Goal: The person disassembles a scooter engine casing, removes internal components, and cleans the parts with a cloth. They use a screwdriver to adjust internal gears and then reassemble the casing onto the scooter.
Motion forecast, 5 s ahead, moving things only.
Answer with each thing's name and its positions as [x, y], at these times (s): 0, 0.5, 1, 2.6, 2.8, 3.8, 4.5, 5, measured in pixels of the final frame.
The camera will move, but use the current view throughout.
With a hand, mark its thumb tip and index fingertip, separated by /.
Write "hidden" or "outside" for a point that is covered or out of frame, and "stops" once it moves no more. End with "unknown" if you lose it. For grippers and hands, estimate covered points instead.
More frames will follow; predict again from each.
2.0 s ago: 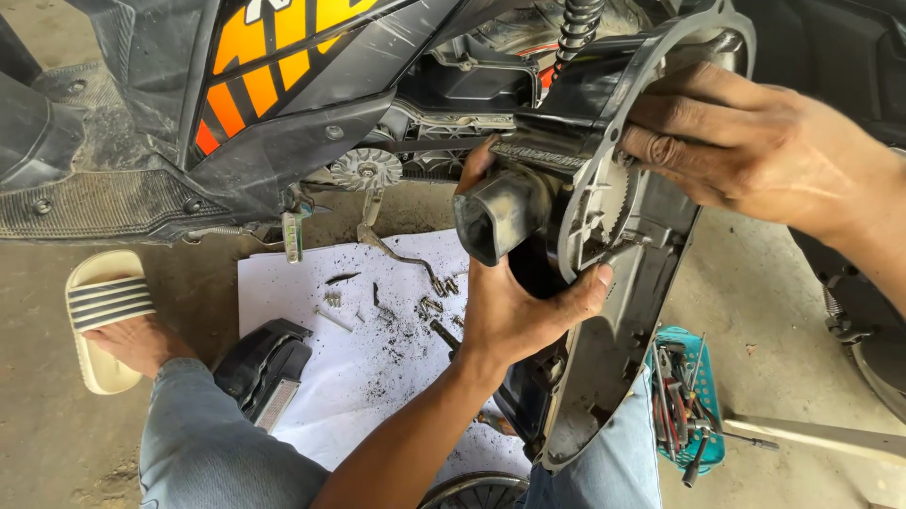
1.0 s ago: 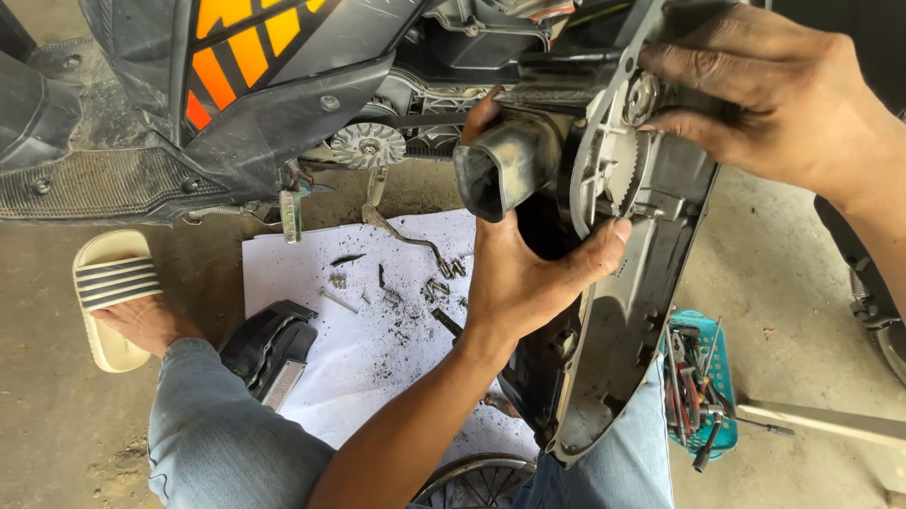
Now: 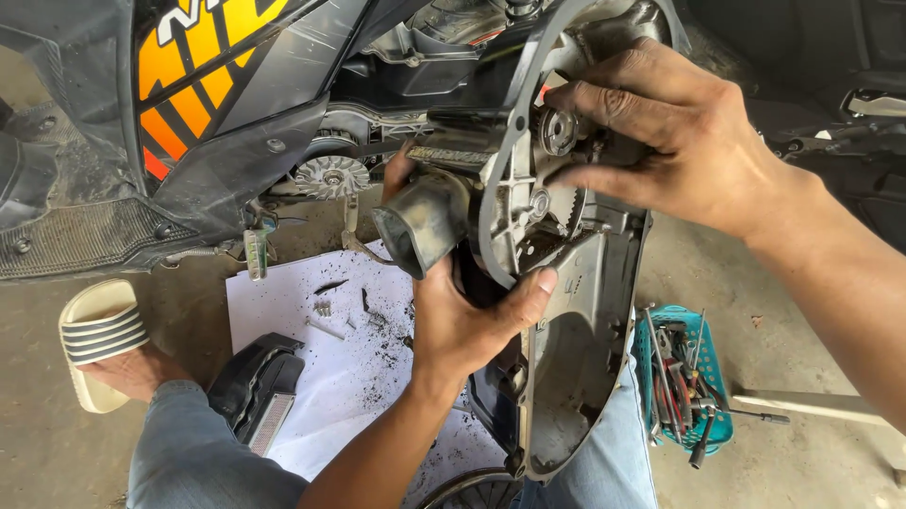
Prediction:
scooter CVT engine casing cover: [566, 233] [571, 243] [581, 247] [570, 269] [566, 267] [563, 267] stops
left hand: [520, 297]/[503, 206] [554, 290]/[475, 178] [577, 268]/[447, 141] [522, 228]/[451, 147] [520, 229]/[472, 168] [515, 232]/[461, 169] [518, 242]/[464, 167] [517, 245]/[455, 163]
right hand: [569, 171]/[566, 96] [568, 167]/[564, 106] [597, 161]/[587, 91] [559, 161]/[535, 108] unknown

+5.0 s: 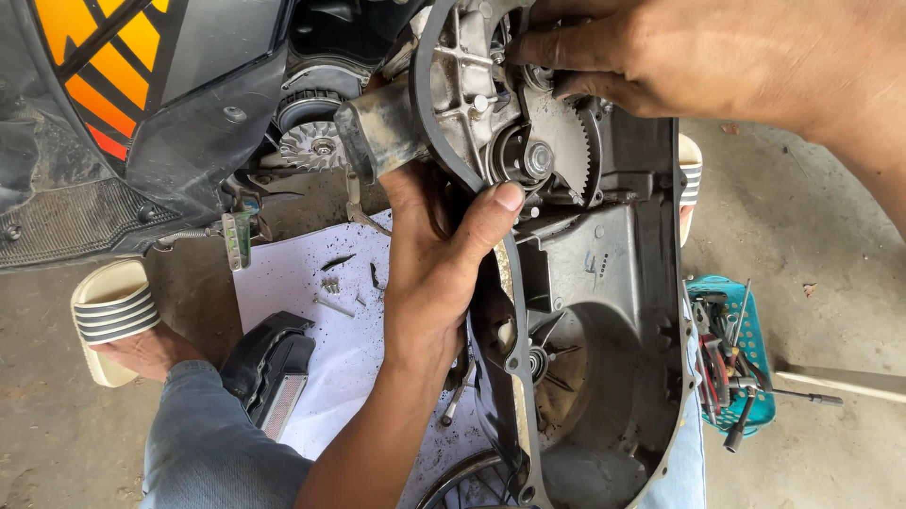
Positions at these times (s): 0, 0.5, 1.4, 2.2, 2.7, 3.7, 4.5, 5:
scooter CVT engine casing cover: [566, 233] [568, 232] [557, 232] [559, 218] [564, 224] [546, 220] [573, 221] [574, 238]
left hand: [510, 204]/[431, 106] [513, 201]/[464, 138] [498, 213]/[395, 112] [483, 216]/[460, 186] [493, 215]/[447, 145] [454, 189]/[446, 152] [505, 244]/[416, 147] [510, 243]/[404, 126]

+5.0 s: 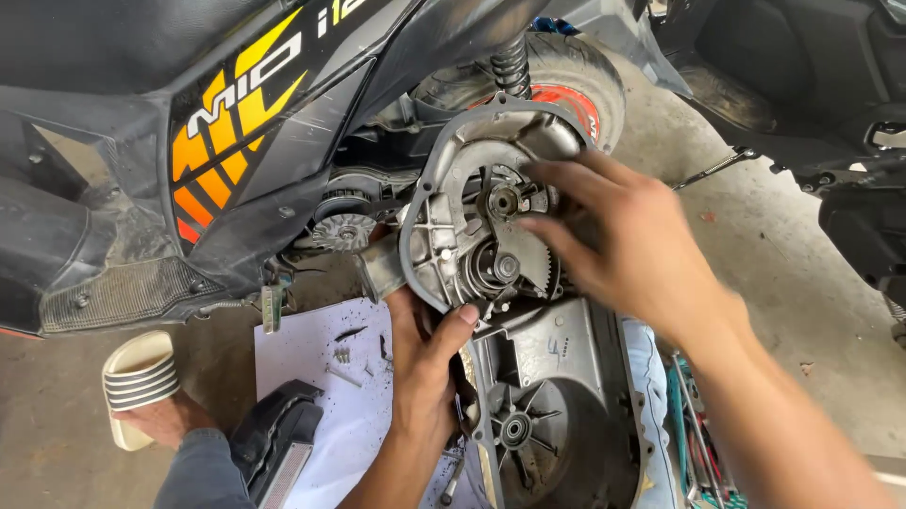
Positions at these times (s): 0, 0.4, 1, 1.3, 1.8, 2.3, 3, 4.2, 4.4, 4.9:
scooter CVT engine casing cover: [527, 318] [510, 313] [514, 316] [520, 315] [519, 305] [513, 305] [524, 316] [514, 325] [514, 321] [508, 320]
left hand: [475, 321]/[402, 237] [475, 315]/[436, 274] [496, 309]/[458, 271] [486, 312]/[450, 263] [483, 313]/[448, 254] [485, 298]/[448, 252] [495, 301]/[456, 269] [485, 333]/[447, 239] [494, 337]/[478, 277] [491, 339]/[393, 223]
right hand: [534, 245]/[537, 193] [511, 218]/[462, 186] [498, 234]/[486, 196] [541, 217]/[498, 170] [544, 192]/[523, 169] [510, 198]/[517, 188] [491, 219]/[494, 179] [502, 250]/[494, 167] [515, 230]/[490, 173] [511, 226]/[504, 170]

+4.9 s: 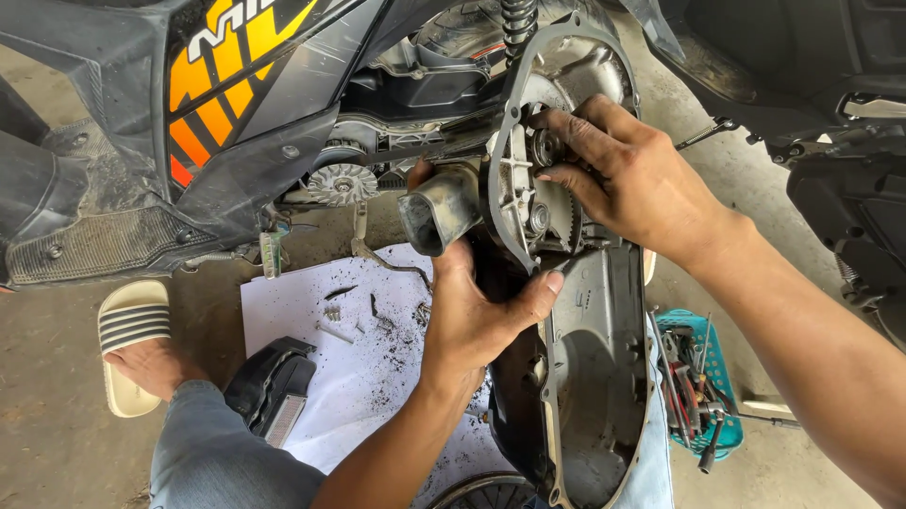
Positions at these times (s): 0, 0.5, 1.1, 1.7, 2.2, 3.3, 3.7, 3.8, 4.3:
scooter CVT engine casing cover: [563, 262] [564, 270] [570, 271] [571, 274] [573, 271] [561, 275] [567, 282] [573, 278] [559, 271]
left hand: [549, 279]/[442, 160] [549, 278]/[533, 262] [556, 277]/[447, 161] [551, 282]/[513, 205] [555, 280]/[517, 210] [541, 268]/[494, 216] [535, 297]/[451, 203] [521, 306]/[445, 215] [426, 373]/[479, 383]
right hand: [555, 175]/[554, 114] [563, 181]/[541, 130] [555, 182]/[549, 128] [554, 190]/[543, 124] [548, 191]/[547, 121] [609, 234]/[634, 200] [613, 217]/[625, 272] [614, 214]/[628, 269] [620, 213]/[630, 255]

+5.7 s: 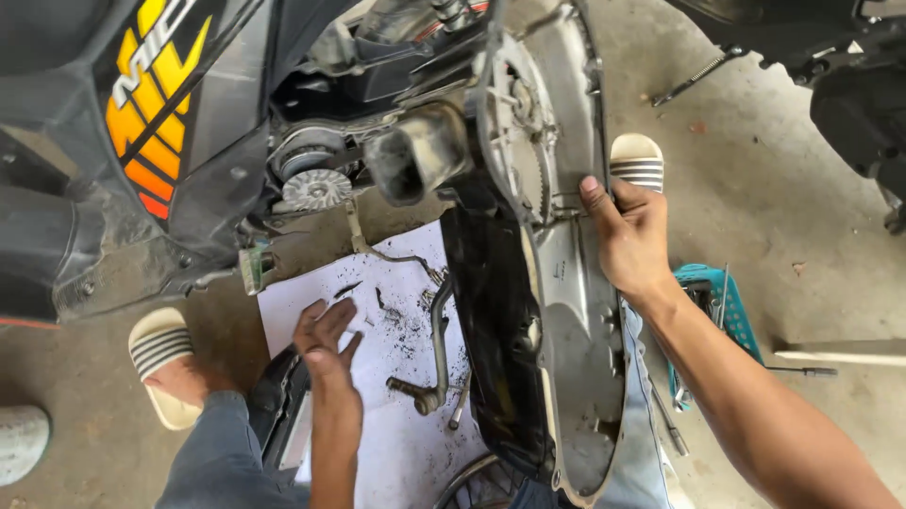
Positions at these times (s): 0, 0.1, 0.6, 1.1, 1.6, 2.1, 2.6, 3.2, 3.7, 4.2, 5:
scooter CVT engine casing cover: [531, 247] [534, 250] [520, 264] [518, 259] [511, 256] [498, 250] [494, 253] [494, 257] [486, 255] [497, 260] [400, 354]
left hand: [305, 358]/[325, 304] [284, 363]/[302, 307] [358, 357]/[370, 301] [397, 349]/[409, 273] [489, 318]/[444, 198] [488, 313]/[447, 205] [493, 320]/[455, 215] [487, 339]/[455, 244] [473, 324]/[440, 208] [480, 330]/[455, 210] [298, 375]/[337, 364]
right hand: [586, 188]/[598, 229] [589, 190]/[613, 231] [582, 197]/[607, 242] [577, 195]/[601, 240] [564, 199]/[598, 170] [487, 162]/[470, 108] [480, 163]/[476, 101] [493, 154]/[458, 106] [536, 74]/[534, 82] unknown

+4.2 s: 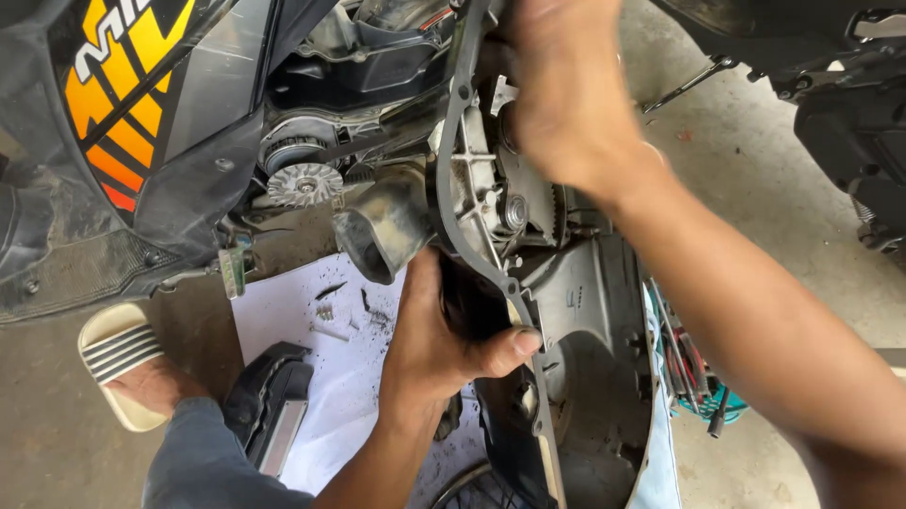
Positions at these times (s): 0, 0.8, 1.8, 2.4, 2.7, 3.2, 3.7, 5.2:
scooter CVT engine casing cover: [538, 269] [403, 360] [319, 438] [380, 394] [390, 355] [412, 324] [395, 330] [381, 329]
orange-handled screwdriver: hidden hidden [487, 381] [479, 309] [466, 179] [340, 213] [299, 230] [276, 249]
left hand: [526, 346]/[485, 211] [292, 385]/[332, 371] [236, 497]/[283, 482] [295, 426]/[316, 415] [318, 369]/[356, 358] [358, 314]/[366, 304] [347, 332]/[358, 306] [337, 341]/[343, 312]

